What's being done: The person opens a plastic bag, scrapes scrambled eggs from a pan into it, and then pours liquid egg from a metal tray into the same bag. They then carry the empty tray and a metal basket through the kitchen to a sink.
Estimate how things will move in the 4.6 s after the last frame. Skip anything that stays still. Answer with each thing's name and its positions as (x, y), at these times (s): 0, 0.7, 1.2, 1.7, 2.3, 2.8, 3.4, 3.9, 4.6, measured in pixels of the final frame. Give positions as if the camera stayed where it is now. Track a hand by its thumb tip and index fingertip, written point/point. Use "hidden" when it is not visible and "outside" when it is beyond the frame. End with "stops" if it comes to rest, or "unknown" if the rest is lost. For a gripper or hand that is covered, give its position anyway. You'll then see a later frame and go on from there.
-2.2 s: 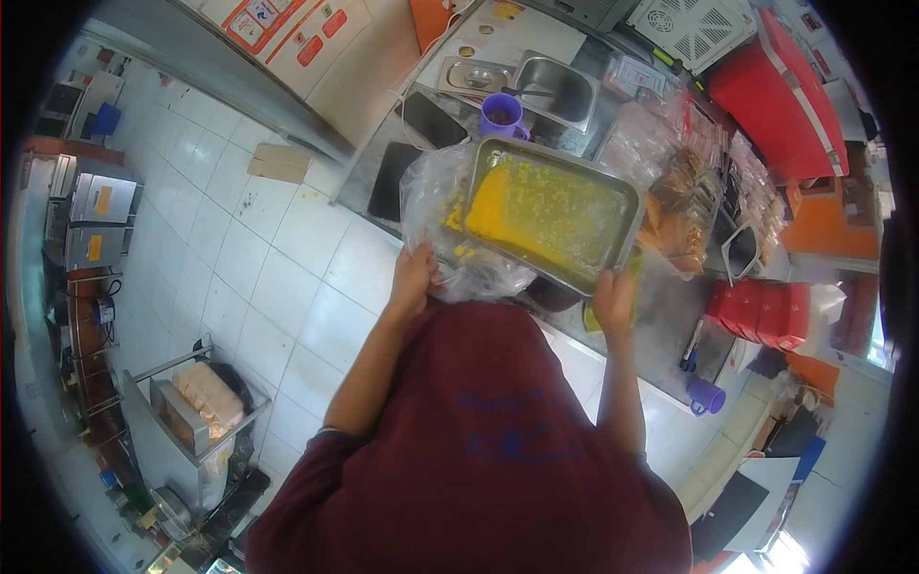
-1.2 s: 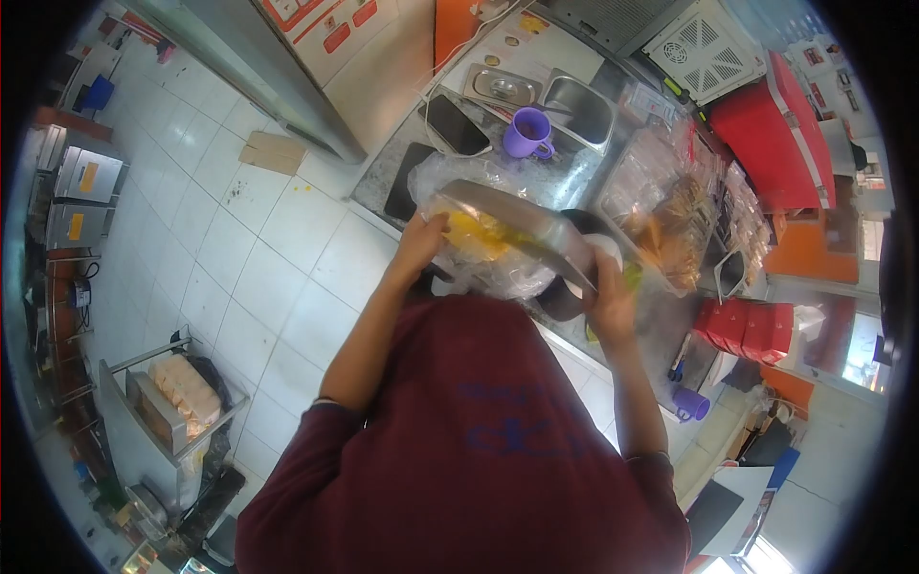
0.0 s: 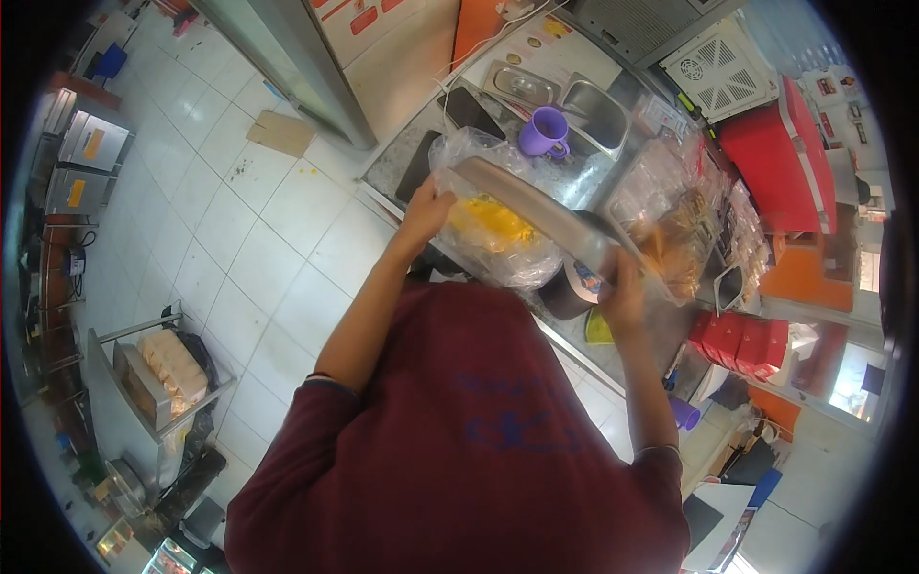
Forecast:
rectangular metal tray: (534, 214) (539, 211) (580, 205) (564, 228) (570, 240) (380, 281) (332, 349) (375, 310) (318, 338)
wire mesh basket: hidden hidden hidden hidden hidden hidden (449, 214) (454, 224) (310, 334)
left hand: (453, 196)/(451, 171) (338, 260)/(333, 253) (362, 359)/(366, 362) (367, 324)/(371, 324) (399, 300)/(402, 291) (380, 345)/(381, 321) (334, 374)/(336, 368) (365, 336)/(374, 331) (328, 368)/(316, 364)
right hand: (605, 279)/(612, 244) (611, 275)/(615, 241) (644, 286)/(659, 257) (619, 296)/(631, 270) (596, 310)/(592, 305) (460, 353)/(442, 349) (469, 254)/(464, 264) (473, 268)/(477, 261) (484, 333)/(493, 332)

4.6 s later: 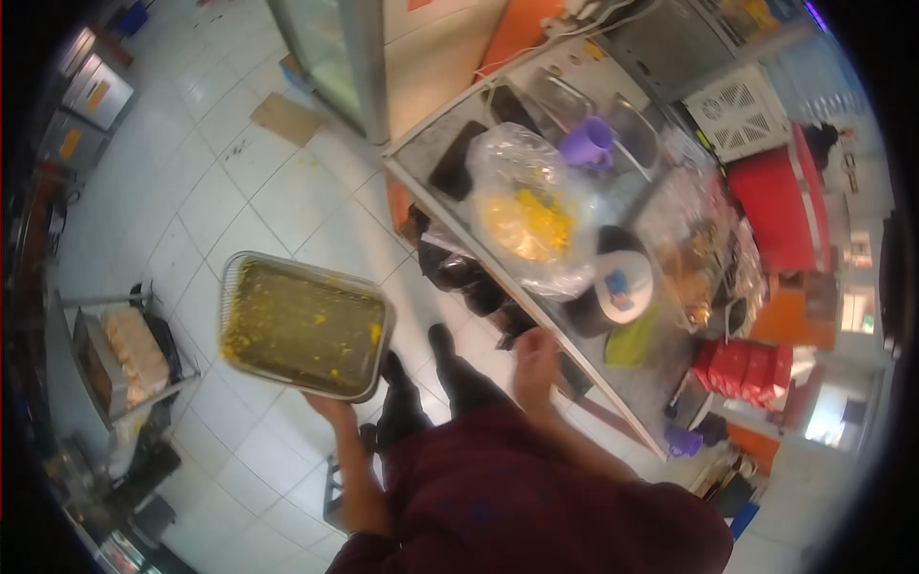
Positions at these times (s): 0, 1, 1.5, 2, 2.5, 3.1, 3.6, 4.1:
rectangular metal tray: (310, 331) (129, 232) (71, 212) (54, 156) hidden hidden hidden hidden
wire mesh basket: (303, 324) (118, 223) (62, 203) (46, 150) hidden hidden hidden hidden
black and white cap: (613, 284) (291, 11) (199, 41) hidden outside outside outside outside
left hand: (320, 369)/(303, 363) (118, 266)/(122, 263) (66, 227)/(70, 238) (47, 168)/(51, 176) unknown
right hand: (521, 340)/(527, 341) outside (194, 13)/(205, 17) unknown

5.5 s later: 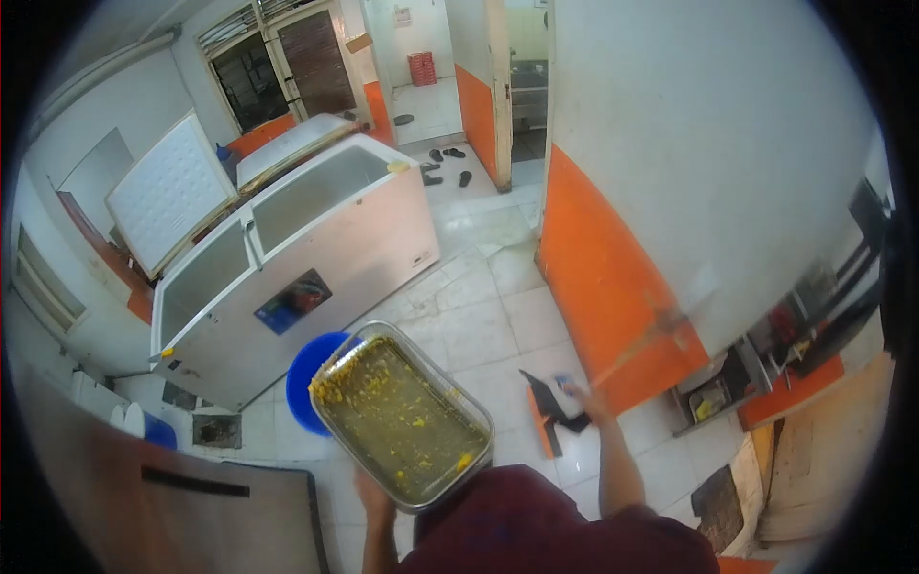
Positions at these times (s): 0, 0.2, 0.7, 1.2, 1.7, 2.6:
rectangular metal tray: (404, 420) (441, 421) (433, 467) (423, 469) outside (319, 563)
wire mesh basket: (402, 412) (444, 414) (436, 462) (426, 463) outside (320, 559)
black and white cap: (560, 400) (609, 509) (601, 500) (590, 488) outside hidden
left hand: (365, 456)/(373, 447) (392, 463)/(404, 453) (390, 497)/(401, 491) (378, 496)/(386, 488) outside (270, 556)/(279, 536)
right hand: (570, 391)/(583, 381) (602, 524)/(607, 517) (597, 539)/(605, 539) (606, 490)/(608, 478) outside unknown

